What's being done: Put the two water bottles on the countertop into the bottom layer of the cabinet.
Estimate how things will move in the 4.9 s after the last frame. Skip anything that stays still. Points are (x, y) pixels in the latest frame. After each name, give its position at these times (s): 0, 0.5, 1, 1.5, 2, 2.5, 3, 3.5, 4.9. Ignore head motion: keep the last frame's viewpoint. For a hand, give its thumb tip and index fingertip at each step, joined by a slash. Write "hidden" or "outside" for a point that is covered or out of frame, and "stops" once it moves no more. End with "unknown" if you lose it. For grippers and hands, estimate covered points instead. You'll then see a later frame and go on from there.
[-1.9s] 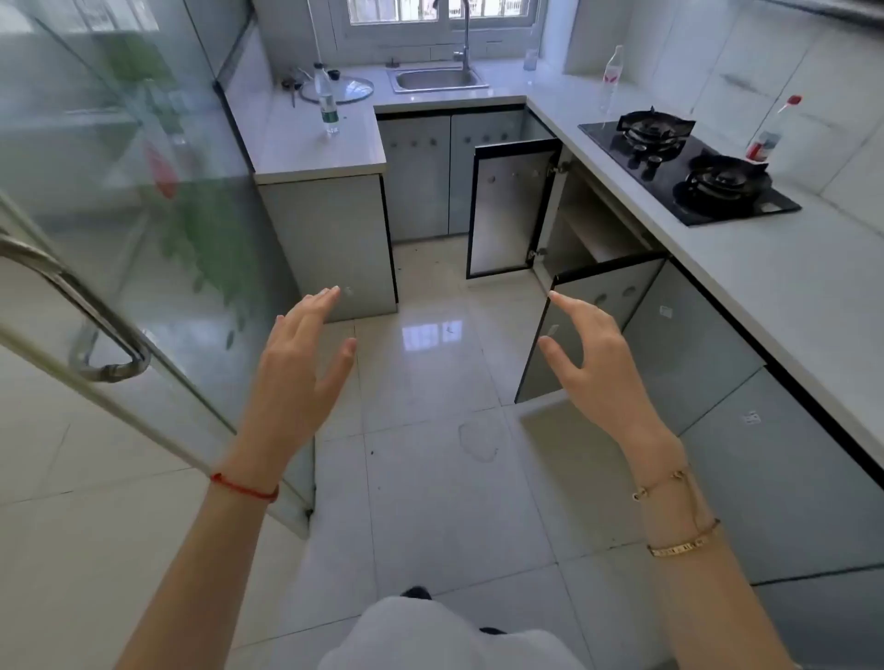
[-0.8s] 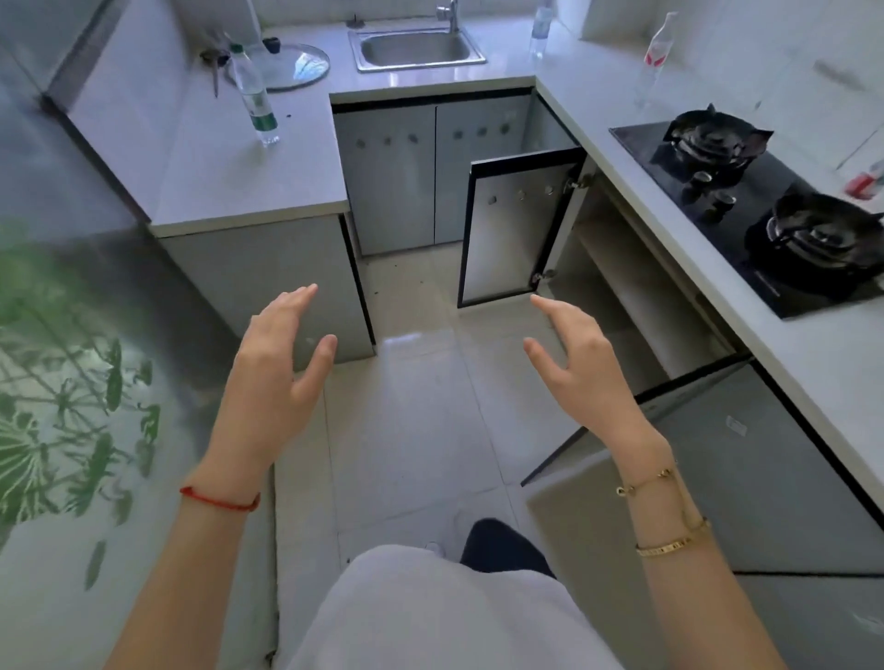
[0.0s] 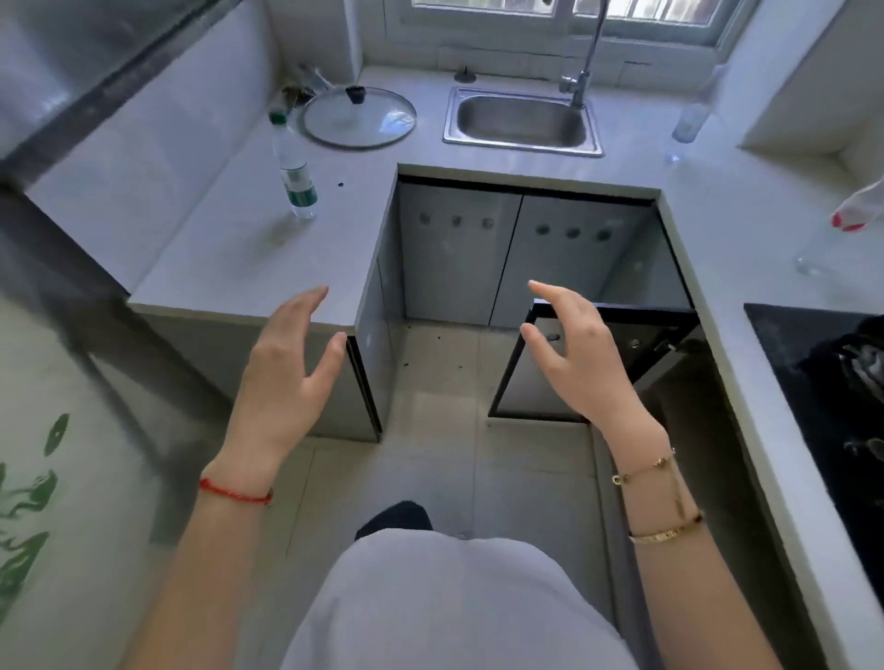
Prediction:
green-capped water bottle: (294, 171) (294, 171) (294, 171) (299, 171) (306, 168) (429, 111) (573, 83) (625, 85) (593, 117)
water bottle with pale blue cap and label: (692, 119) (692, 119) (692, 119) (692, 119) (692, 119) (692, 119) (692, 119) (696, 124) (621, 156)
left hand: (341, 335)/(325, 287) (325, 215)/(305, 190) (282, 122)/(258, 96) (293, 120)/(281, 104) (303, 122)/(299, 106) (434, 66)/(437, 48) (584, 48)/(591, 32) (637, 55)/(647, 39) (605, 93)/(623, 86)
right hand: (525, 327)/(533, 285) (457, 196)/(455, 168) (390, 112)/(385, 89) (383, 97)/(380, 77) (410, 93)/(407, 74) (513, 88)/(519, 71) (663, 59)/(676, 47) (715, 76)/(728, 68) (642, 117)/(663, 108)

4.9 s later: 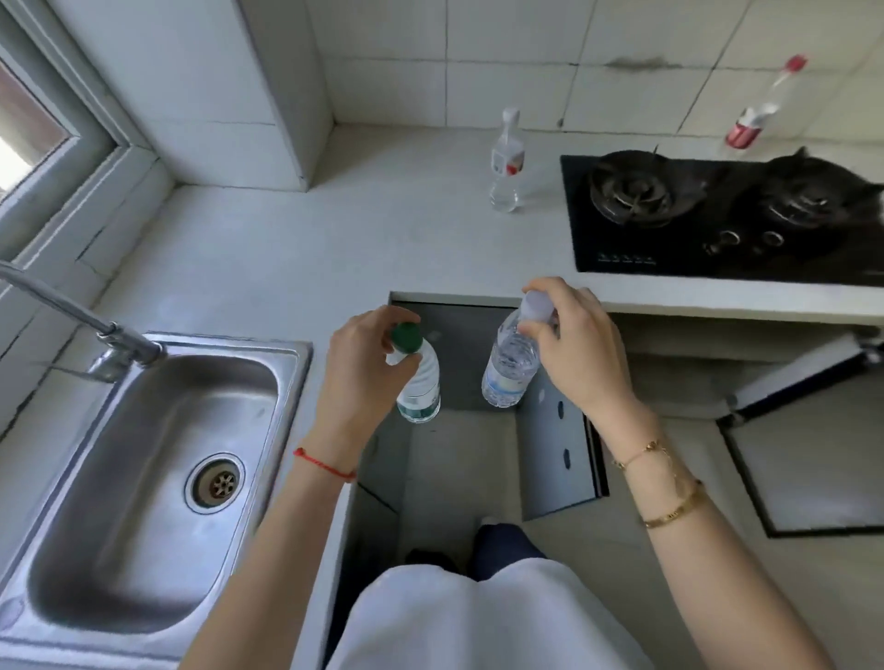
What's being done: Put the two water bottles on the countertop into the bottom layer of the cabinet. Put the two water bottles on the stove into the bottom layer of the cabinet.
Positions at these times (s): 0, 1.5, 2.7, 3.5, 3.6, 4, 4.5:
green-capped water bottle: (416, 377) (715, 363) (577, 373) (618, 361) stops
water bottle with pale blue cap and label: (515, 355) (717, 368) (587, 373) (636, 360) stops
left hand: (411, 354)/(417, 324) (663, 364)/(662, 347) (558, 366)/(554, 356) (587, 378)/(581, 364) (599, 379)/(595, 365) (683, 363)/(674, 342) (751, 327)/(733, 303)
right hand: (526, 321)/(529, 289) (699, 367)/(699, 354) (573, 363)/(571, 356) (609, 378)/(608, 364) (627, 376)/(625, 361) (732, 356)/(730, 333) (836, 324)/(834, 292)

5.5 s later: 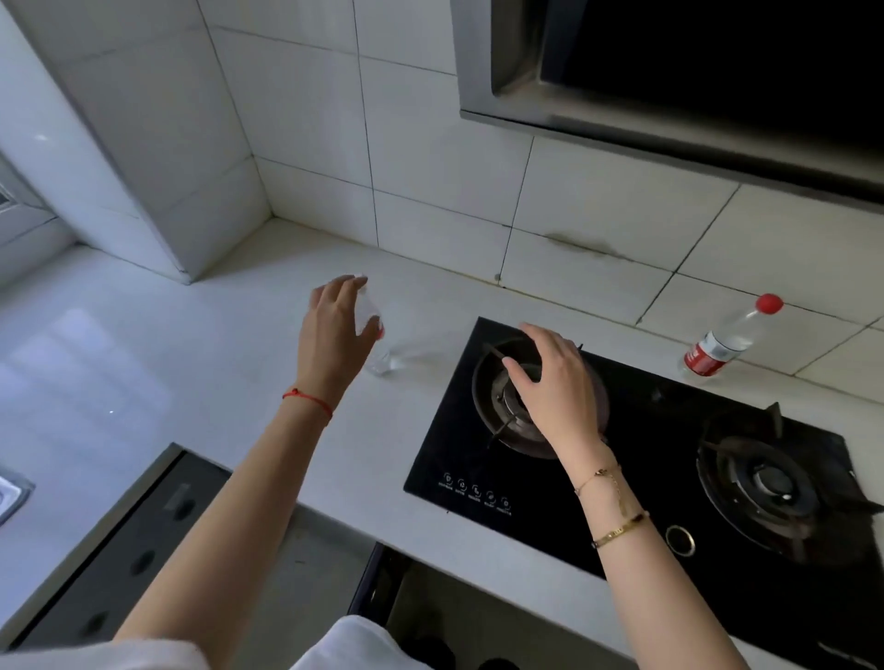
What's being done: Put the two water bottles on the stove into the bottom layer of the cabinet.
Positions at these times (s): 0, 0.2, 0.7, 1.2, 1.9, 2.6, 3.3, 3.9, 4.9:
white-capped water bottle with red label: (373, 334) (373, 334) (372, 333) (409, 333) (607, 383) (693, 377) (702, 404) (631, 649) outside
red-capped water bottle: (725, 341) (725, 341) (725, 341) (725, 341) (725, 341) (721, 345) (754, 366) (722, 640) outside
left hand: (374, 322)/(361, 284) (372, 301)/(359, 266) (354, 300)/(365, 281) (400, 312)/(416, 293) (622, 347)/(649, 323) (711, 345)/(732, 320) (716, 371)/(739, 342) (660, 610)/(695, 569) outside
right hand: (508, 359)/(522, 326) (491, 331)/(503, 301) (478, 311)/(491, 284) (525, 334)/(540, 305) (753, 361)/(778, 333) (766, 320)/(774, 300) (803, 352)/(823, 331) (797, 669)/(837, 633) outside

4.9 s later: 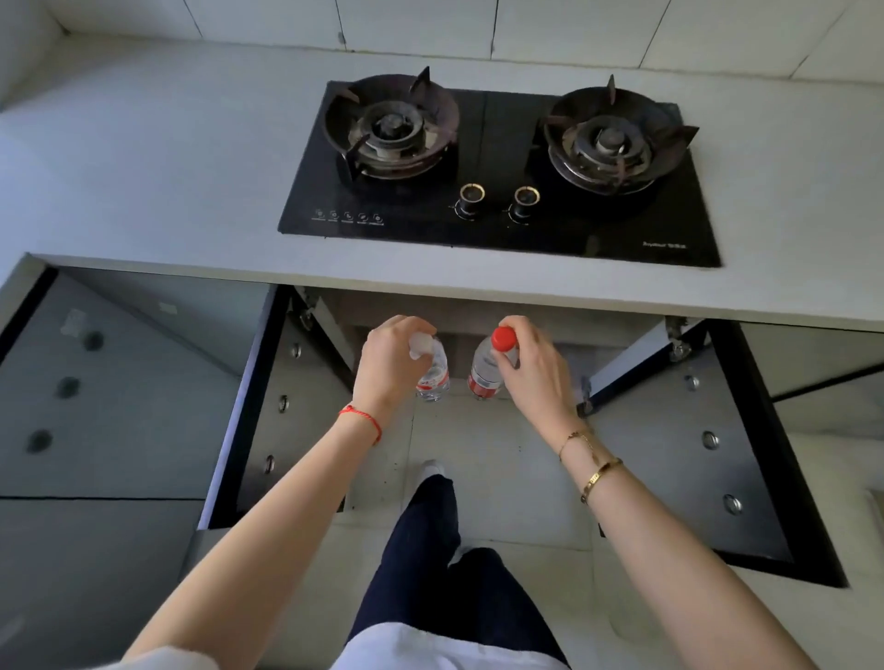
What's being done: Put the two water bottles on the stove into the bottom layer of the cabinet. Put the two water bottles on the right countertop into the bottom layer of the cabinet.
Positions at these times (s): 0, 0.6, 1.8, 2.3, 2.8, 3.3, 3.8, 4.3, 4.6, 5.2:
red-capped water bottle: (490, 365) (461, 368) stops
left hand: (420, 356)/(431, 333) (431, 361)/(434, 347) (438, 349)/(438, 340) (436, 355)/(437, 337) (427, 365)/(426, 347) (424, 390)/(425, 358) (478, 407)/(479, 354) (696, 466)/(720, 413) outside outside
right hand: (493, 354)/(504, 331) (462, 365)/(465, 352) (457, 355)/(464, 341) (460, 354)/(466, 339) (468, 366)/(475, 347) (527, 391)/(540, 355) (655, 464)/(688, 410) outside outside outside

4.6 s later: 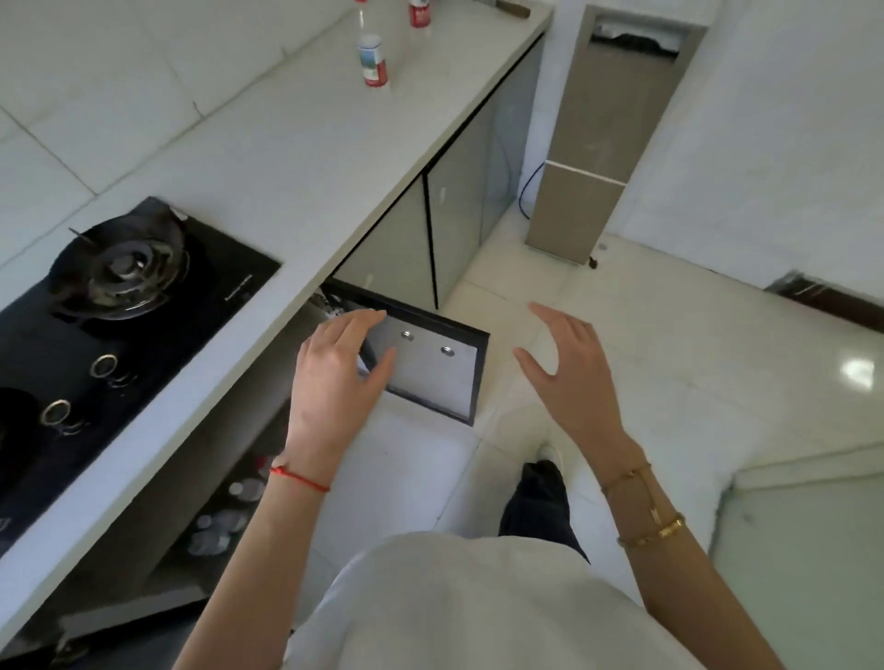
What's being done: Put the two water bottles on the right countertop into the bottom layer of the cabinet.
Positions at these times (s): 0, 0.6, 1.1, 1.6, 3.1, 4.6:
red-capped water bottle with scenic label: (370, 50) (370, 50) (370, 50) (370, 50) (371, 45) (592, 162)
red-capped water bottle with red and white label: (420, 11) (420, 11) (420, 11) (420, 11) outside (506, 152)
left hand: (385, 351)/(377, 316) (580, 182)/(569, 155) (541, 90)/(531, 70) outside outside (626, 102)/(614, 91)
right hand: (521, 349)/(534, 305) (686, 172)/(697, 138) (626, 81)/(630, 54) outside outside (540, 77)/(532, 72)

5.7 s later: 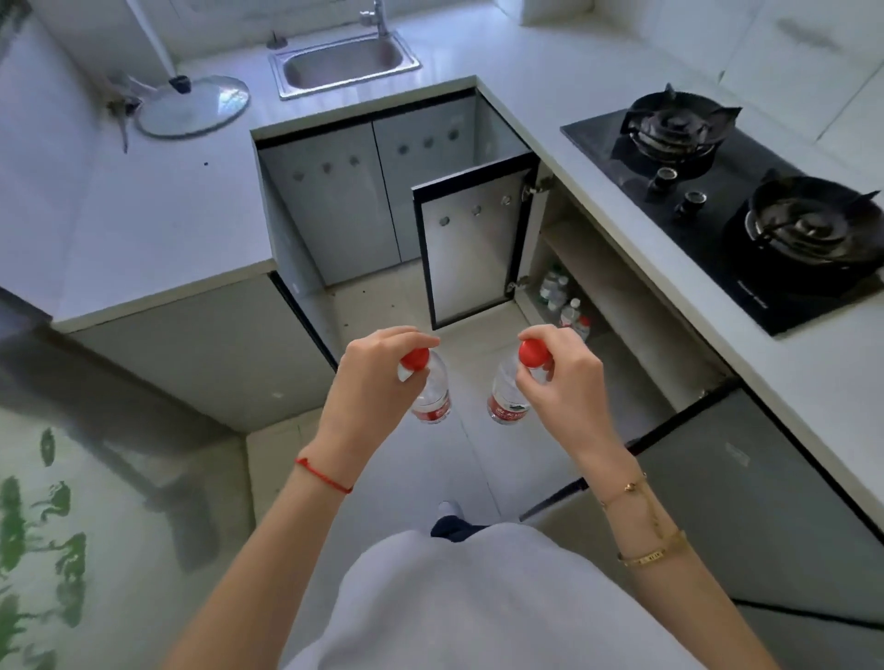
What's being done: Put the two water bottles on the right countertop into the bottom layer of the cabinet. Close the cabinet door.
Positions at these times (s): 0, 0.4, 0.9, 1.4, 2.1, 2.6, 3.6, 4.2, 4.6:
red-capped water bottle with scenic label: (427, 387) (461, 268) (519, 237) (576, 301) (586, 350) (586, 356) (582, 342) stops
red-capped water bottle with red and white label: (515, 384) (527, 278) (561, 249) (596, 313) (595, 358) (597, 364) (586, 351) stops
left hand: (416, 367)/(434, 342) (458, 249)/(474, 232) (521, 223)/(540, 218) (580, 287)/(592, 290) (590, 342)/(602, 343) (592, 346)/(603, 350) (577, 337)/(590, 330) (530, 281)/(537, 269) (503, 263)/(506, 250)
right hand: (519, 364)/(522, 339) (537, 274)/(546, 250) (577, 262)/(590, 249) (602, 319)/(613, 315) (602, 361)/(611, 358) (604, 367)/(613, 363) (594, 350)/(610, 347) (548, 280)/(559, 270) (527, 262)/(537, 248)

